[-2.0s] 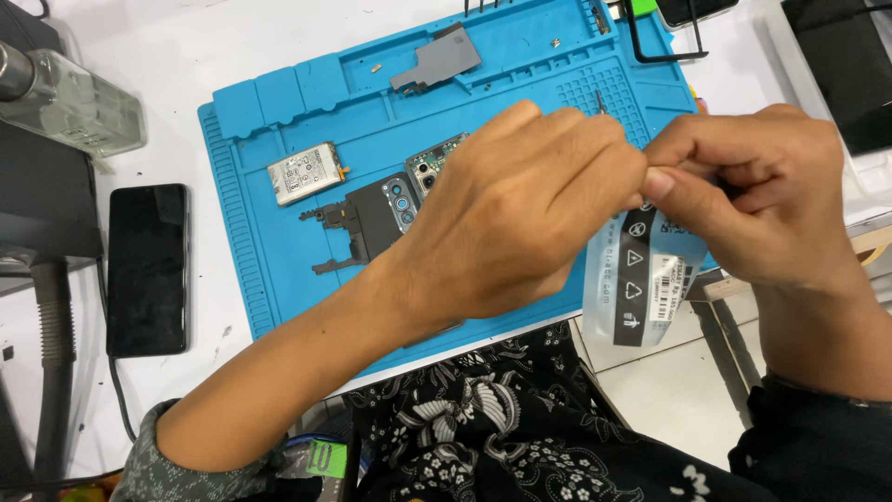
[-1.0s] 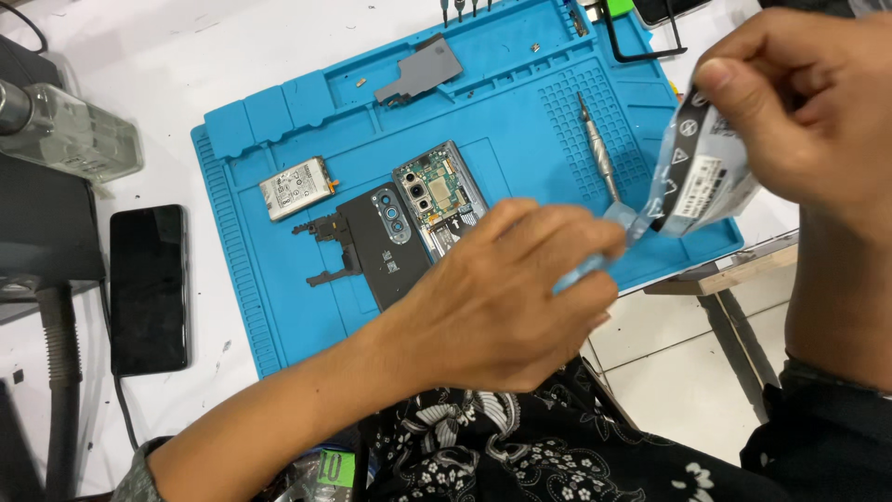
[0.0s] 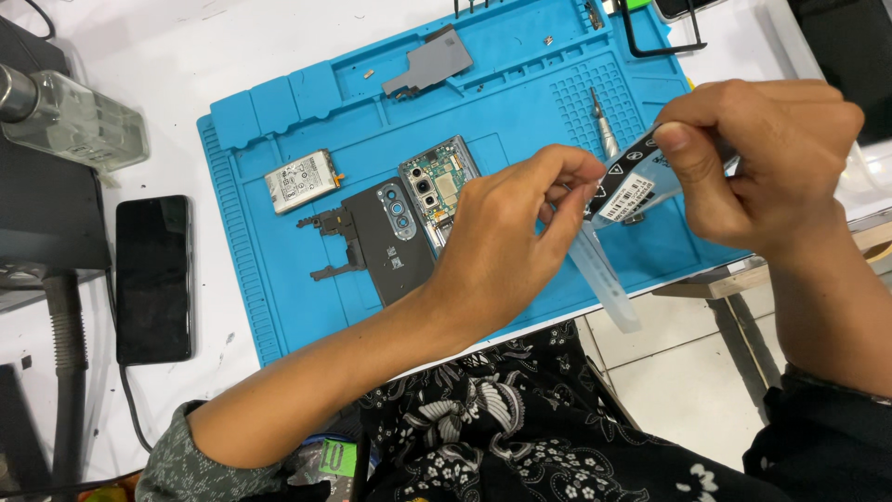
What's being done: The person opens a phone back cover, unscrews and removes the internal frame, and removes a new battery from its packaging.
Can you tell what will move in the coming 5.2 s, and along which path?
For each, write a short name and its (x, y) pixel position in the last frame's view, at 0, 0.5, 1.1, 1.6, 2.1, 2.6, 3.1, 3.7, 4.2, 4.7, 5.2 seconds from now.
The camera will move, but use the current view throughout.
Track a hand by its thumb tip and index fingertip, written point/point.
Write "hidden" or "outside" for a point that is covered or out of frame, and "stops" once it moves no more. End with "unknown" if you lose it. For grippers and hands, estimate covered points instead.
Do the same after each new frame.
translucent plastic battery pouch: (652, 179) (636, 189) (639, 75) (638, 65) (676, 75) (712, 85) (695, 88) stops
new white phone battery: hidden hidden hidden (591, 88) (527, 50) (554, 128) (561, 211) (576, 209) (558, 217) (572, 257) (573, 269)
small yellow-green tape tab: hidden hidden hidden hidden (587, 40) (608, 131) (602, 234) (586, 245) (573, 247) (576, 256) (587, 263)
left hand: (591, 191)/(601, 176) (602, 212)/(614, 233) (529, 122)/(549, 154) (560, 113)/(565, 97) (488, 79)/(494, 98) (515, 142)/(517, 121) (519, 199)/(532, 150) (574, 272)/(567, 254) (551, 265)/(558, 257) (553, 245)/(539, 266) (589, 284)/(554, 282)
right hand: (667, 124)/(667, 128) (650, 125)/(653, 142) (698, 108)/(694, 66) (754, 46)/(727, 18) unknown

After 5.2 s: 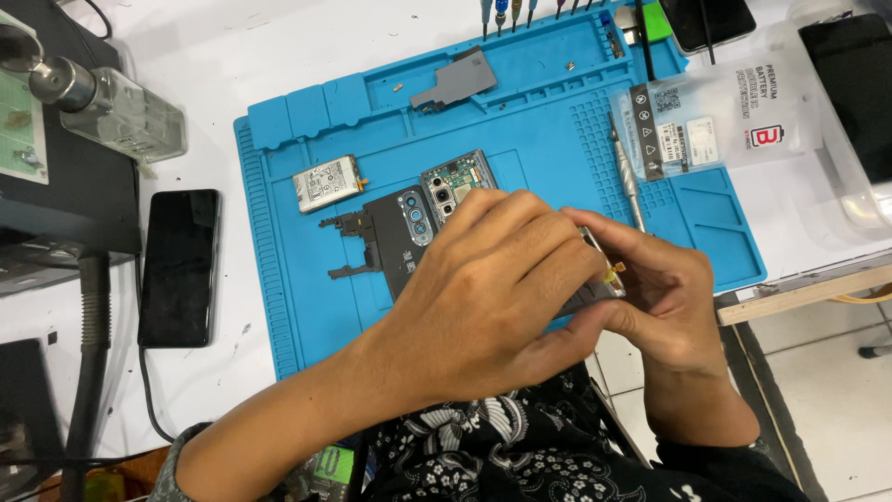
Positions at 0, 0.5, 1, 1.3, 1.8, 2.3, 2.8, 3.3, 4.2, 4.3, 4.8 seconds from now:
new white phone battery: (595, 279) (598, 285) (582, 294) (751, 222) (763, 190) (773, 189) (621, 255) (480, 280) (551, 208) (550, 208) (551, 222)
small yellow-green tape tab: (609, 275) (598, 267) (574, 222) (602, 197) (637, 165) (663, 141) (651, 144) stops
left hand: (615, 290)/(580, 287) (584, 248)/(566, 271) (560, 213)/(550, 226) (584, 164)/(583, 198) (671, 126)/(655, 157) (643, 151)/(626, 154) (513, 216)/(498, 173) (429, 228)/(452, 220) (413, 201)/(416, 197) (419, 205)/(421, 199) (414, 201)/(422, 179)
right hand: (591, 313)/(580, 216) (591, 316)/(578, 225) (617, 319)/(585, 235) (780, 256)/(789, 163) (778, 222)/(826, 147) (812, 211)/(817, 133) (671, 241)/(632, 213) (509, 256)/(493, 250) (561, 190)/(561, 183) (561, 194)/(557, 184) (558, 203)/(566, 196)

